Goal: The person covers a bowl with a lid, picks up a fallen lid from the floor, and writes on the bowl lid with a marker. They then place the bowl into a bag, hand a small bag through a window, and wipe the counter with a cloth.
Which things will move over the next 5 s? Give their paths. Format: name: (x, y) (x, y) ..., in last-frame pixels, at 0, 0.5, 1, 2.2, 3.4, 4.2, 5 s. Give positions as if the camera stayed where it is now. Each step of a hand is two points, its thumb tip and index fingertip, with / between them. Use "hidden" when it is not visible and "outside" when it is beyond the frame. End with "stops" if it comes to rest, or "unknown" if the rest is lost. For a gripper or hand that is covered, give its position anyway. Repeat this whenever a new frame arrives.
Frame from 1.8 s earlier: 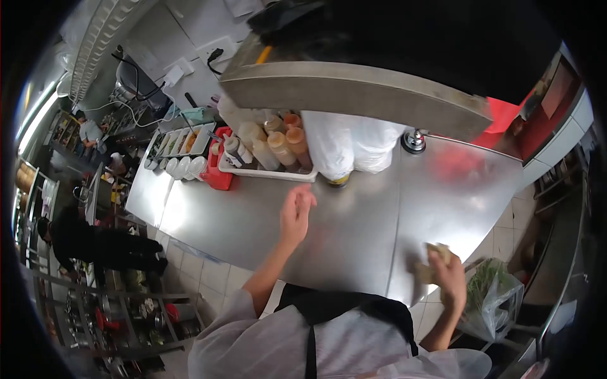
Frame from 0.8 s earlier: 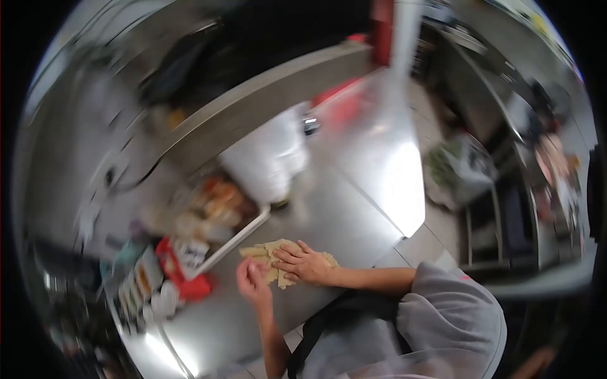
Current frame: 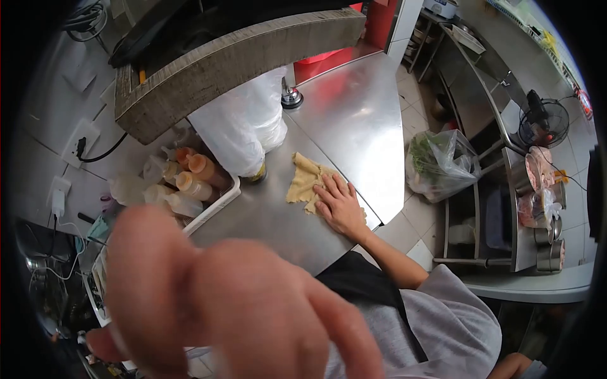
yellow cleaning cloth: (318, 188) (320, 192) (258, 274) (256, 271) (235, 281) (237, 284) (223, 291)
right hand: (319, 204)/(318, 188) (316, 219)/(314, 201) (258, 303)/(256, 294) unknown

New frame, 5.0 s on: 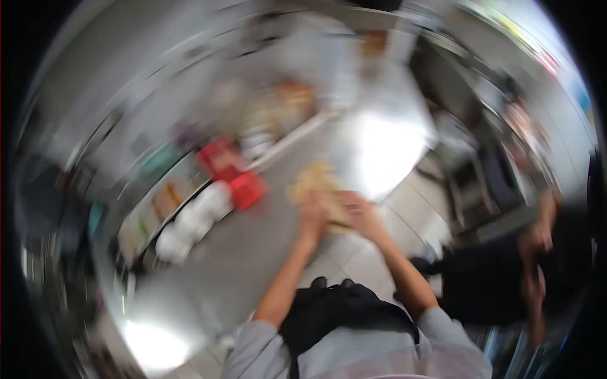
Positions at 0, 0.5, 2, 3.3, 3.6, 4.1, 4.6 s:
yellow cleaning cloth: (321, 192) (315, 190) (277, 231) (333, 193) (344, 185) stops
left hand: (326, 209)/(321, 199) (279, 274)/(266, 260) (286, 243)/(284, 236) (351, 179)/(340, 163) (352, 168)/(348, 154) (343, 173)/(344, 161) (342, 172)/(345, 164)
right hand: (341, 213)/(337, 198) (319, 201)/(317, 184) (291, 222)/(282, 221) (476, 196)/(465, 188) (500, 124)/(500, 112) (389, 183)/(386, 172) (477, 114)/(480, 108)

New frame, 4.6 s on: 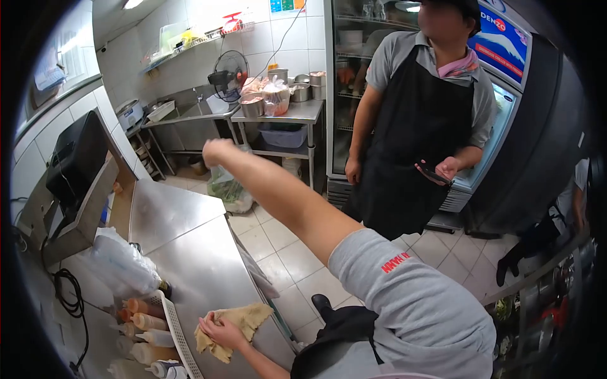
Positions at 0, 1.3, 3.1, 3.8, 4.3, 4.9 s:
right hand: (214, 164)/(211, 153) (238, 320)/(236, 316) (255, 340)/(248, 329) (252, 343)/(238, 334) (250, 341)/(245, 334) (251, 337)/(248, 332)

